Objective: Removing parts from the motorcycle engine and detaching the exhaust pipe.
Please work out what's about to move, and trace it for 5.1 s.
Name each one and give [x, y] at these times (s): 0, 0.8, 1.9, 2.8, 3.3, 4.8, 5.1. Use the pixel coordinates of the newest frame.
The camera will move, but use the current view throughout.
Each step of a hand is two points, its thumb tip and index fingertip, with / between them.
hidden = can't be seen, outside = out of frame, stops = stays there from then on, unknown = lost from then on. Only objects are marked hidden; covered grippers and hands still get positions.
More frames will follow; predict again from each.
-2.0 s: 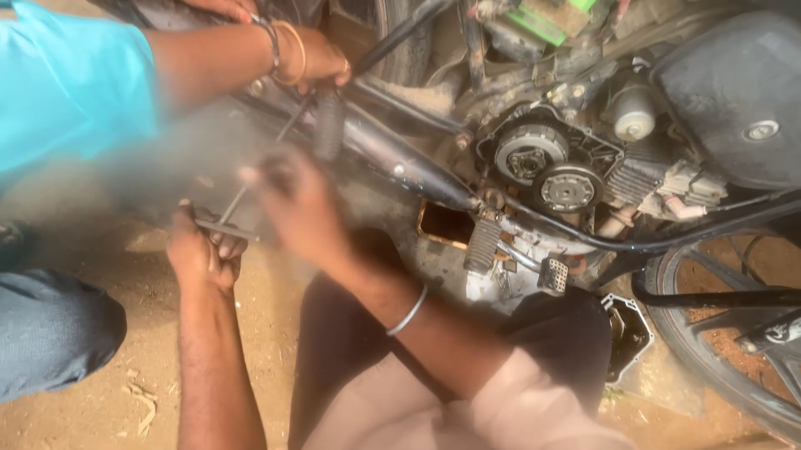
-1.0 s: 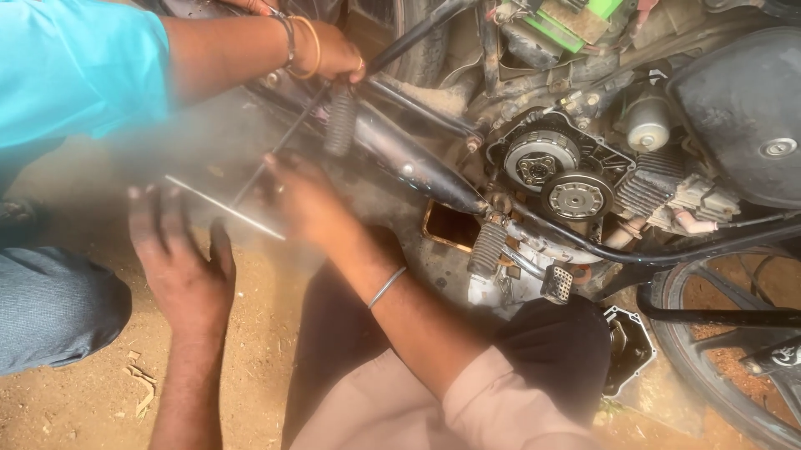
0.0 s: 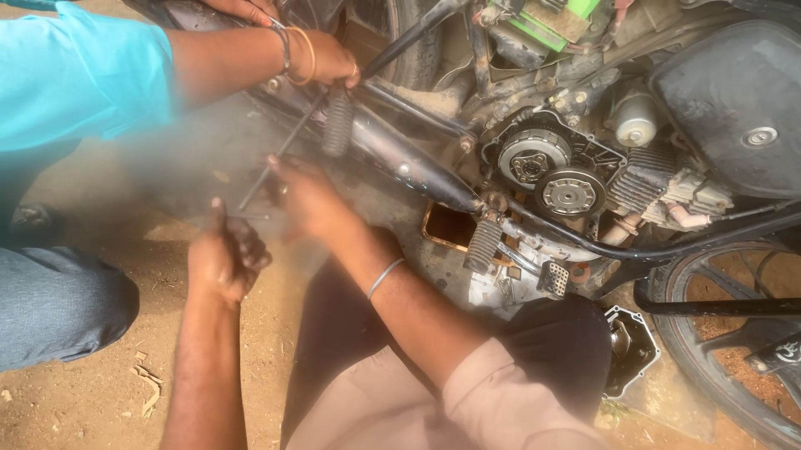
left hand: [221, 222]/[241, 237] [237, 186]/[219, 188] [225, 182]/[249, 202] [227, 206]/[217, 206] [231, 195]/[234, 208] [263, 208]/[260, 202] [230, 214]/[241, 213]
right hand: [269, 155]/[256, 154] [272, 154]/[255, 154] [286, 145]/[267, 142] [277, 146]/[257, 138] [278, 142]/[258, 140] [270, 154]/[272, 163] [277, 149]/[263, 145]

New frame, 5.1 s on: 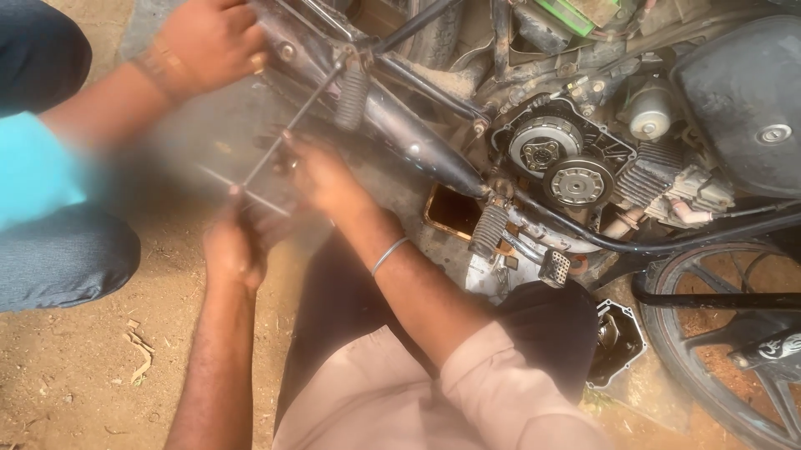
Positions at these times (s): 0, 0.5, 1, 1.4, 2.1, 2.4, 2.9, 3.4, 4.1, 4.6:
metal T-handle socket wrench: [289, 129] [294, 130] [298, 125] [310, 109] [308, 167] [289, 241] [320, 200] stops
left hand: [235, 195]/[246, 196] [248, 183]/[227, 178] [235, 179]/[255, 196] [272, 161]/[248, 152] [269, 227]/[295, 225] [258, 282]/[273, 276] [288, 154]/[293, 156] [293, 55]/[312, 30] [284, 54]/[281, 50] [286, 68]/[285, 65]
right hand: [286, 132]/[271, 128] [290, 134]/[284, 133] [295, 131]/[287, 127] [296, 115]/[292, 115] [302, 186]/[301, 186] [355, 228]/[351, 209] [573, 268]/[573, 261] [536, 270]/[546, 280] [542, 271]/[550, 274] [549, 274]/[559, 276]

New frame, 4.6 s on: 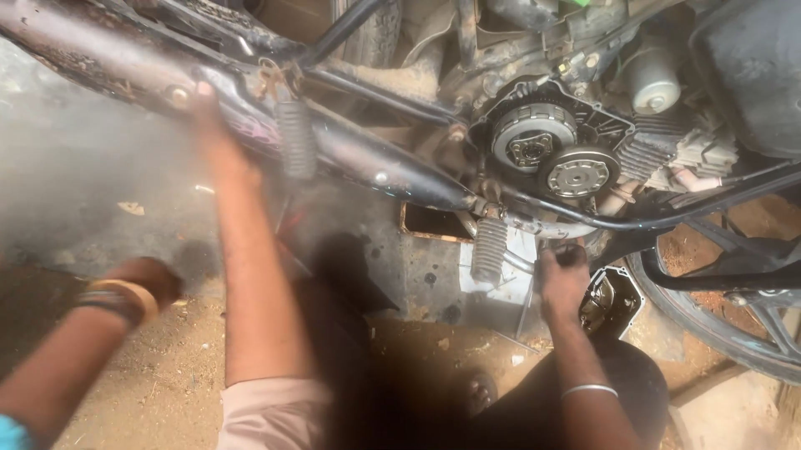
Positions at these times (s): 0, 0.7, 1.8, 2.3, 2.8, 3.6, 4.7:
exhaust pipe with muffler: [380, 167] [417, 162] [404, 149] [392, 143] [433, 167] [376, 170] [377, 179]
right hand: [546, 251]/[555, 250] [573, 243]/[584, 239] [619, 225]/[599, 215] [600, 228]/[581, 220] [568, 224]/[560, 228] [524, 229]/[547, 217] [565, 211]/[551, 208]

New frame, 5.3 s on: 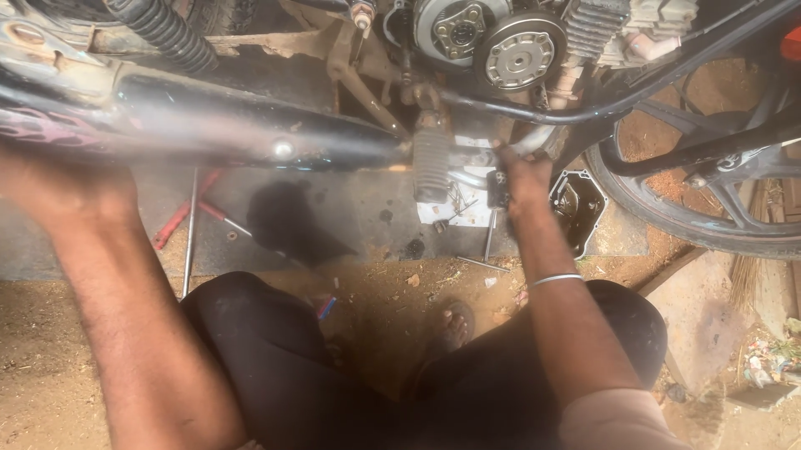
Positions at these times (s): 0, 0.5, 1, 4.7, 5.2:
exhaust pipe with muffler: [282, 140] [273, 153] [274, 152] [181, 302] [194, 285]
left hand: outside/[9, 51] [8, 128]/[57, 96] outside/[48, 101] [15, 234]/[12, 249] [53, 248]/outside
right hand: [501, 143]/[517, 149] [511, 146]/[544, 145] [519, 140]/[524, 138] [422, 358]/[423, 360] [489, 302]/[497, 265]

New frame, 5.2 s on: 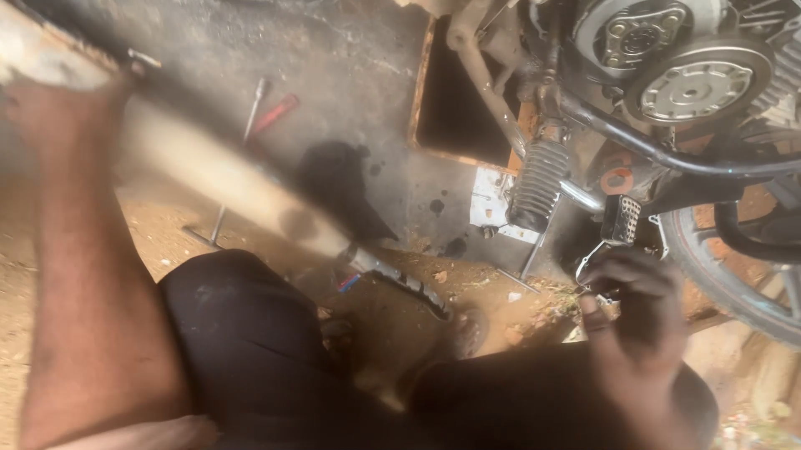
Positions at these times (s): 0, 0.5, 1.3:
exhaust pipe with muffler: [238, 183] [283, 155] [203, 97]
left hand: [125, 88]/outside [258, 82]/[237, 66] [338, 99]/[333, 98]
right hand: [580, 298]/[609, 266] [497, 254]/[514, 175] [620, 202]/[622, 197]

